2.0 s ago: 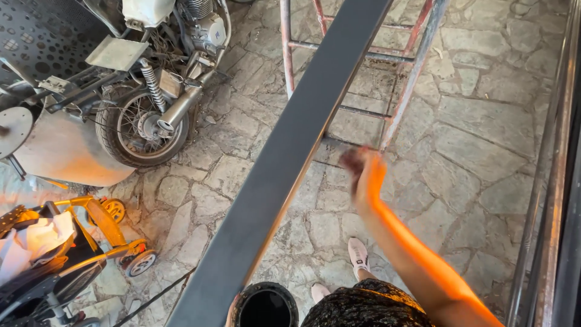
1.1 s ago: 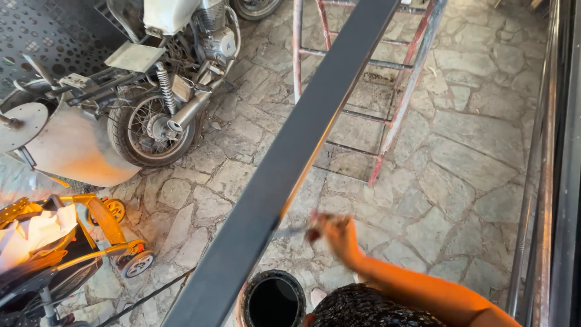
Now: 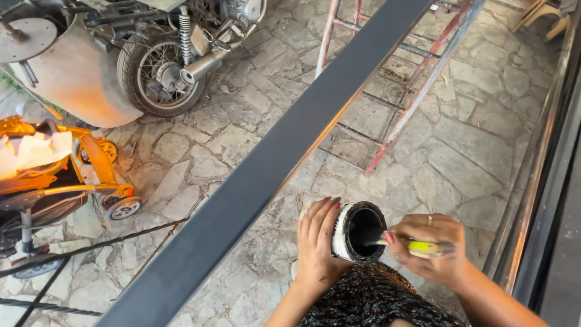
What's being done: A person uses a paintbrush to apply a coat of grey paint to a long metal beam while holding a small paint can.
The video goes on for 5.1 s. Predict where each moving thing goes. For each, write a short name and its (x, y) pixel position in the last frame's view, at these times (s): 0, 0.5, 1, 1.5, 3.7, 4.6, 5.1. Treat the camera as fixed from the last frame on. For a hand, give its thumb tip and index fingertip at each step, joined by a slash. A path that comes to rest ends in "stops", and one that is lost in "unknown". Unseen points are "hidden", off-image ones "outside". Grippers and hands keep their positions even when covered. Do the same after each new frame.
small paint can: (359, 233) (412, 175) (415, 138) (383, 126) hidden hidden hidden
wooden-handled paintbrush: (404, 243) (455, 145) (458, 90) (436, 47) (408, 62) (434, 35) (459, 7)
left hand: (373, 251)/(337, 206) (428, 192)/(388, 156) (441, 149)/(388, 122) (409, 136)/(360, 111) unknown
right hand: (388, 240)/(388, 239) (469, 119)/(466, 131) (471, 82)/(467, 87) (442, 51)/(440, 50) (421, 56)/(414, 63) (444, 28)/(433, 36) (476, 3)/(463, 8)

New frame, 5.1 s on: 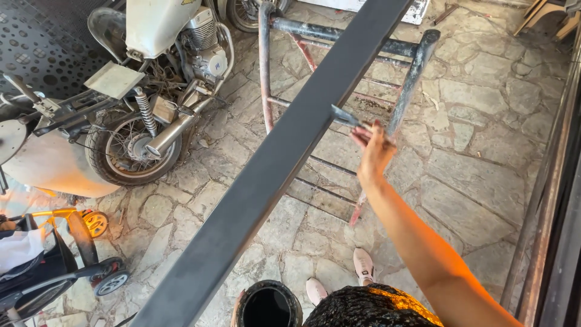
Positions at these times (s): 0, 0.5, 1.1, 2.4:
small paint can: hidden (280, 300) (325, 279) (343, 206)
wooden-handled paintbrush: (360, 125) (332, 198) (365, 299) (397, 145)
right hand: (376, 124)/(367, 124) (355, 190)/(339, 195) (355, 298)/(345, 298) (411, 133)/(397, 140)

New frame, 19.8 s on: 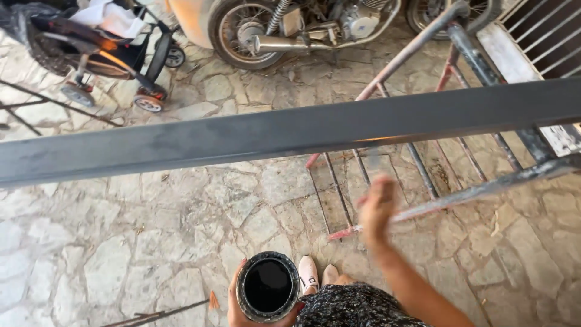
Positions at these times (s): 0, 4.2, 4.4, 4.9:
small paint can: (268, 287) (518, 217) (532, 212) outside
wooden-handled paintbrush: (376, 174) outside outside outside
left hand: (304, 297)/(242, 265) (551, 241)/(492, 192) (562, 234)/(506, 187) outside/(566, 180)
right hand: (382, 184)/(372, 189) outside outside outside

